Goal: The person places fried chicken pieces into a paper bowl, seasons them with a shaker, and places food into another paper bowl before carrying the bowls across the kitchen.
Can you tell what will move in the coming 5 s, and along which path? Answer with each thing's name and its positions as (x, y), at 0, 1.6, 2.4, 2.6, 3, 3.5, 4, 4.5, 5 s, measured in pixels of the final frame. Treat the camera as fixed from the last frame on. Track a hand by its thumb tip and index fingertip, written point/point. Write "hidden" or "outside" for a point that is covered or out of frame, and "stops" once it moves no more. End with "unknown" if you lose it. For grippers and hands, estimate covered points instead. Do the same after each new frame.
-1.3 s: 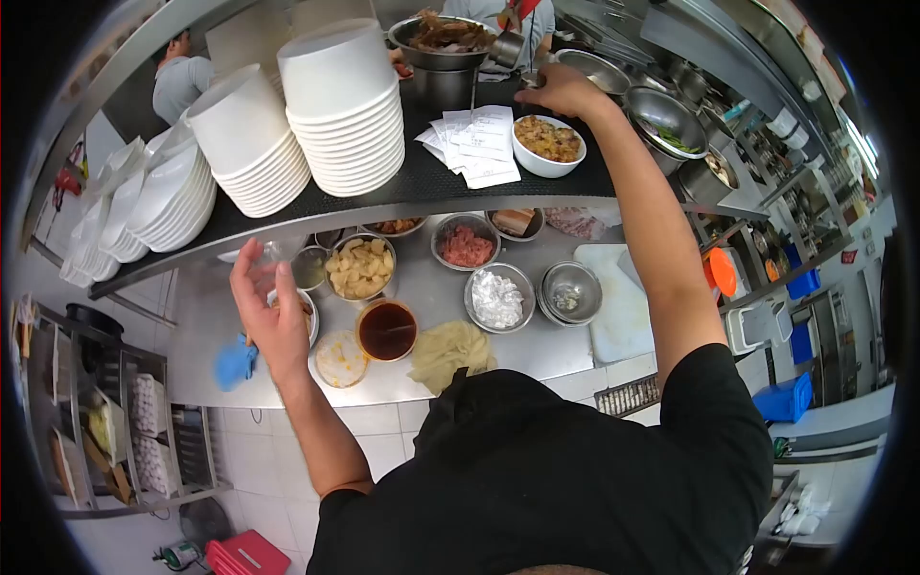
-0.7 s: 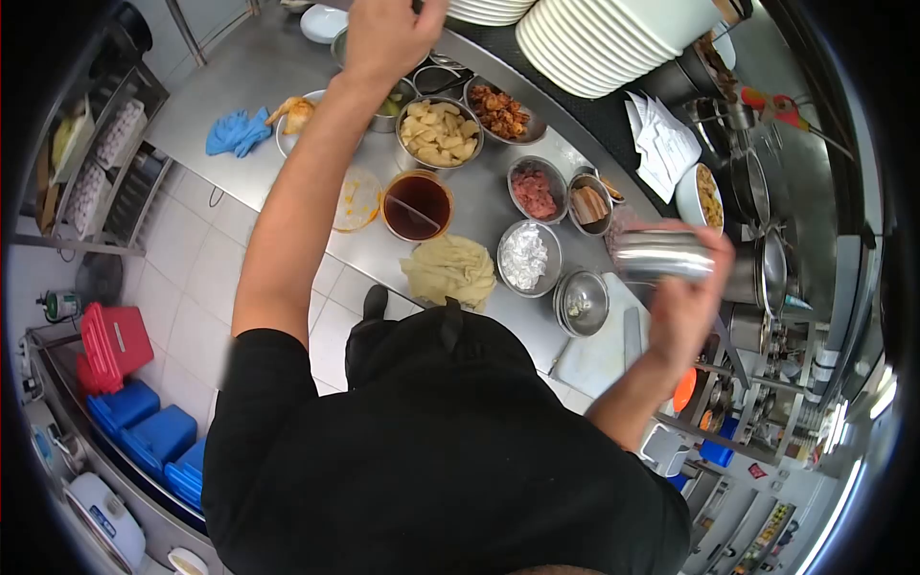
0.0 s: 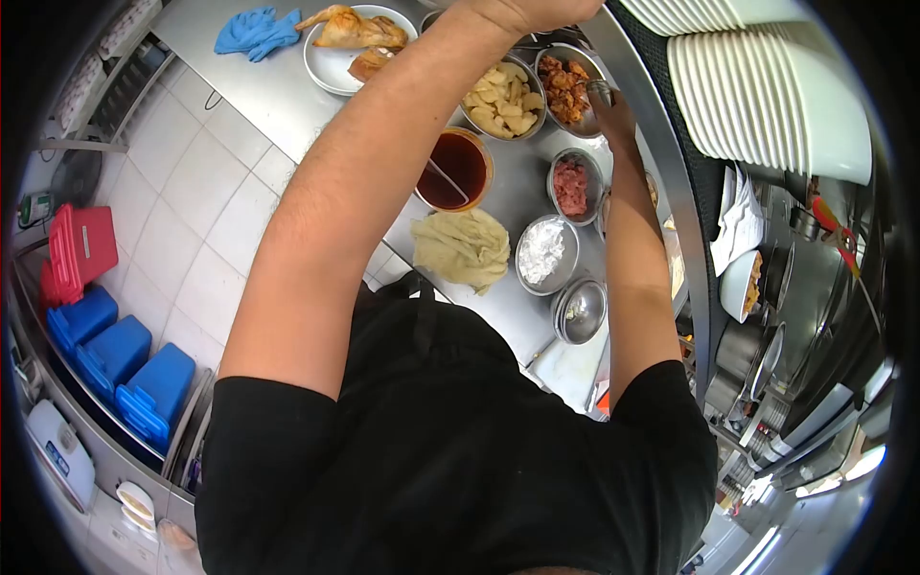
metal seasoning shaker: (599, 95) hidden hidden (592, 112) (624, 250) (803, 278) (800, 271) (843, 372) hidden
white paper bowl: (823, 109) (823, 109) (823, 109) (823, 109) (823, 109) (823, 109) (826, 123) (852, 178) (372, 317)

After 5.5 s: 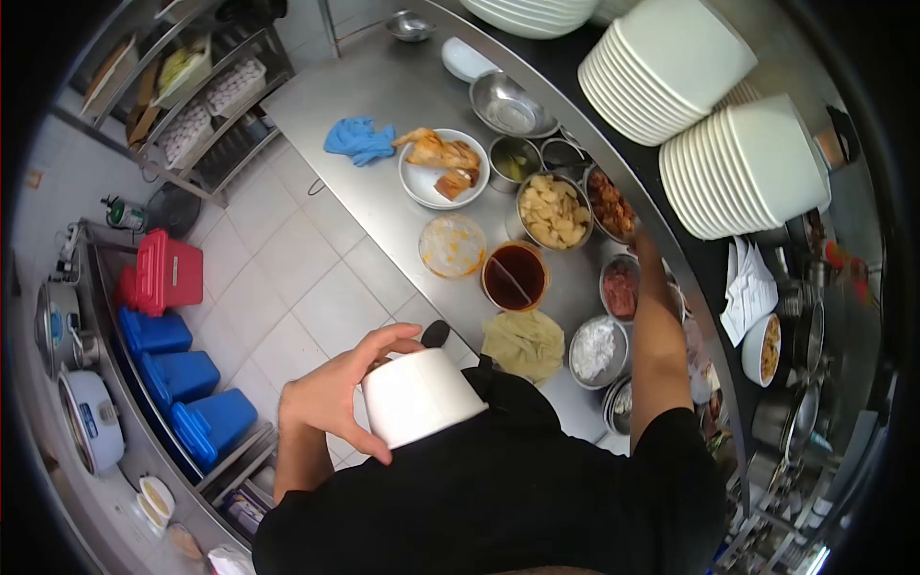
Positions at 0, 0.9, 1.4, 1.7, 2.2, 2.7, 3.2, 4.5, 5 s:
white paper bowl: (421, 397) (578, 372) (626, 470) (648, 459) stops
steel mixing bowl: (614, 204) (667, 342) (694, 476) (695, 464) (680, 452) (687, 444) (700, 467) (620, 212) (620, 212)
pile of fried chicken pieces: (611, 204) (661, 333) (680, 474) (686, 462) (659, 459) (650, 461) stops
left hand: (389, 462)/(418, 331) (584, 350)/(573, 355) (636, 459)/(633, 450) (662, 446)/(661, 427) (690, 436)/(683, 429) (686, 440)/(683, 424) (641, 482)/(673, 465) (581, 404)/(585, 394) (642, 463)/(659, 450)
right hand: (642, 225)/(646, 225) (675, 376)/(674, 372) (674, 501)/(680, 496) (675, 489)/(680, 486) (672, 488)/(671, 487) (677, 481)/(689, 480) (680, 496)/(683, 492) (647, 419)/(643, 417) (622, 486)/(634, 484)

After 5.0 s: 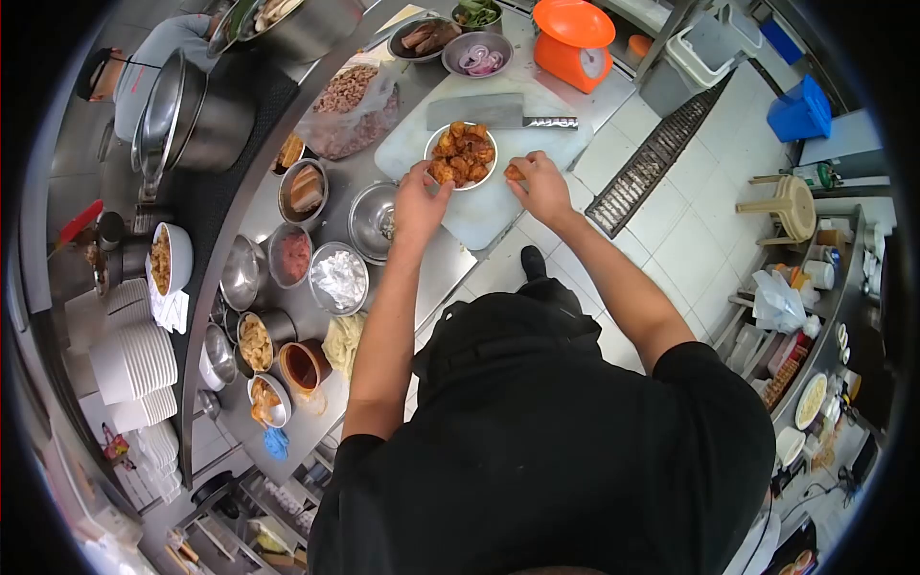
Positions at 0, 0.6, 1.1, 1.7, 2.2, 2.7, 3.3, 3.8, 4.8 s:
long fried chicken piece: hidden hidden hidden (451, 128) (469, 109) (489, 117) (493, 106) (508, 110) (485, 102)
left hand: (447, 187)/(427, 162) (463, 170)/(436, 142) (460, 171)/(430, 144) (443, 174)/(422, 155) (443, 173)/(430, 149) (440, 166)/(436, 141) (473, 148)/(458, 117) (475, 153)/(460, 127) (435, 182)/(422, 181)
right hand: (512, 186)/(510, 164) (465, 168)/(456, 123) (472, 166)/(464, 125) (462, 136)/(453, 114) (477, 122)/(476, 98) (494, 128)/(495, 106) (503, 111)/(504, 101) (514, 117)/(518, 104) (513, 95)/(493, 96)

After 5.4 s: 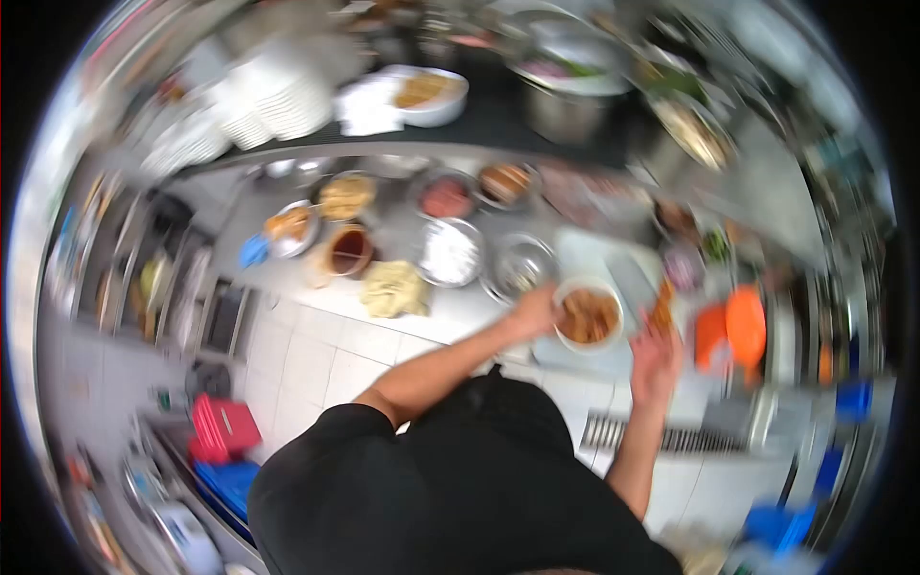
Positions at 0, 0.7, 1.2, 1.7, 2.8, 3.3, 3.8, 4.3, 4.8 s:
white paper bowl: (588, 315) (352, 303) (322, 294) (396, 307) (636, 546) outside outside (707, 539) (523, 339)
pile of fried chicken pieces: (588, 316) (352, 305) (322, 295) (396, 307) (635, 545) outside outside (706, 538) (523, 340)
long fried chicken piece: (661, 308) (293, 215) (453, 71) (444, 79) stops
left hand: (558, 310)/(551, 301) (317, 309)/(313, 313) (290, 292)/(286, 292) (356, 292)/(351, 288) (655, 492)/(660, 481) (674, 509)/(682, 500) (655, 521)/(652, 508) (707, 540)/(706, 525) (485, 354)/(495, 345)
right hand: (676, 327)/(660, 306) (288, 228)/(280, 198) (423, 84)/(449, 64) (468, 299)/(475, 297) (626, 564)/(616, 562) outside outside (704, 564)/(699, 565) (579, 358)/(583, 364)

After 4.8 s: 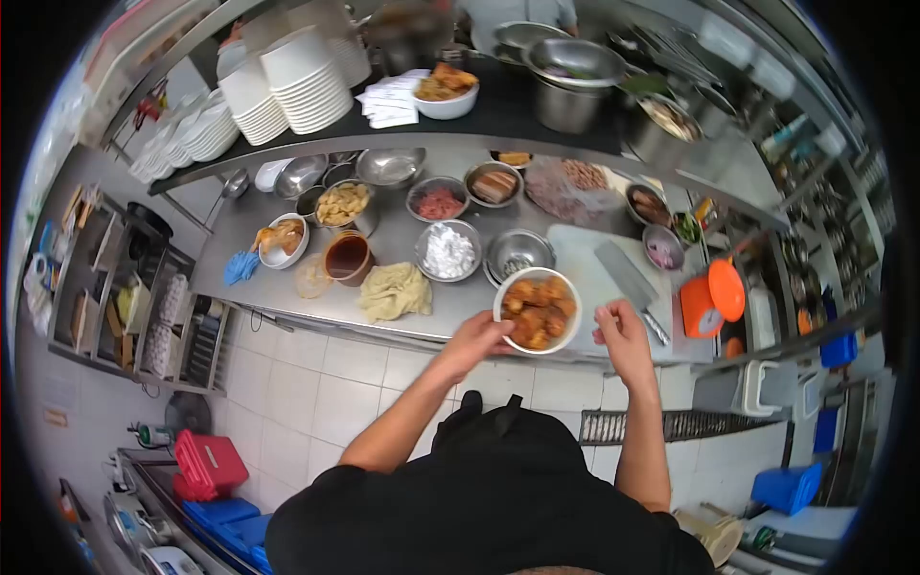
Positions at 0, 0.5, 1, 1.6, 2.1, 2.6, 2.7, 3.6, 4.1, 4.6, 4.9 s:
metal seasoning shaker: (456, 51) (456, 51) (460, 45) (425, 212) (411, 228) (420, 231) (421, 242) (419, 250) (404, 248) (349, 83) (413, 29)
white paper bowl: (538, 310) (394, 270) (401, 267) (406, 261) (415, 268) (419, 268) (419, 268) (421, 271) (417, 265) (408, 286) (388, 300)
pile of fried chicken pieces: (538, 312) (394, 270) (401, 267) (406, 262) (415, 269) (418, 268) (418, 268) (420, 273) (416, 268) (408, 287) (388, 300)
left hand: (509, 322)/(513, 318) (373, 295)/(385, 295) (377, 291)/(391, 291) (386, 286)/(397, 287) (396, 290)/(404, 288) (398, 285)/(410, 290) (397, 285)/(409, 289) (401, 288)/(410, 291) (396, 282)/(408, 288) (381, 305)/(398, 310) (364, 318)/(378, 320)
right hand: (598, 312)/(600, 320) (456, 47)/(465, 38) (452, 38)/(467, 39) (428, 231)/(421, 188) (417, 247)/(404, 213) (424, 250)/(416, 215) (426, 255)/(418, 219) (428, 266)/(419, 232) (414, 264)/(404, 227) (353, 89)/(374, 46) (418, 44)/(440, 14)

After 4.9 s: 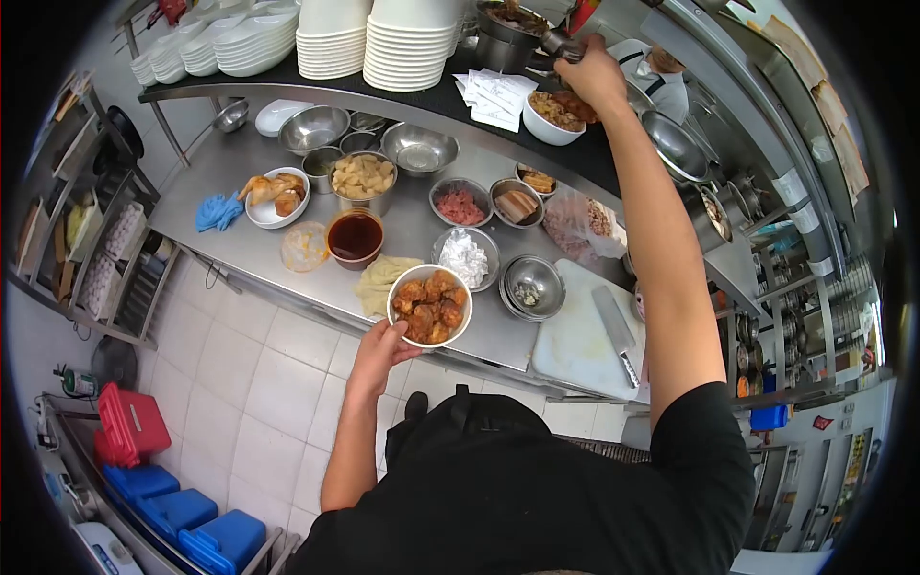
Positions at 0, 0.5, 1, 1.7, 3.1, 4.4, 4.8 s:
metal seasoning shaker: (565, 47) (568, 81) stops
white paper bowl: (430, 306) (431, 310) (441, 309) (448, 314) (645, 461) hidden hidden
pile of fried chicken pieces: (430, 306) (431, 312) (441, 311) (447, 315) (645, 461) hidden hidden
left hand: (402, 321)/(410, 325) (402, 323)/(409, 328) (412, 322)/(419, 323) (418, 324)/(423, 332) (638, 451)/(627, 449) (555, 454)/(545, 442) (534, 456)/(519, 444)
right hand: (555, 60)/(584, 43) (558, 66)/(586, 59) (558, 75)/(586, 85) (609, 114)/(608, 112) (649, 481)/(641, 484) outside (615, 510)/(627, 502)

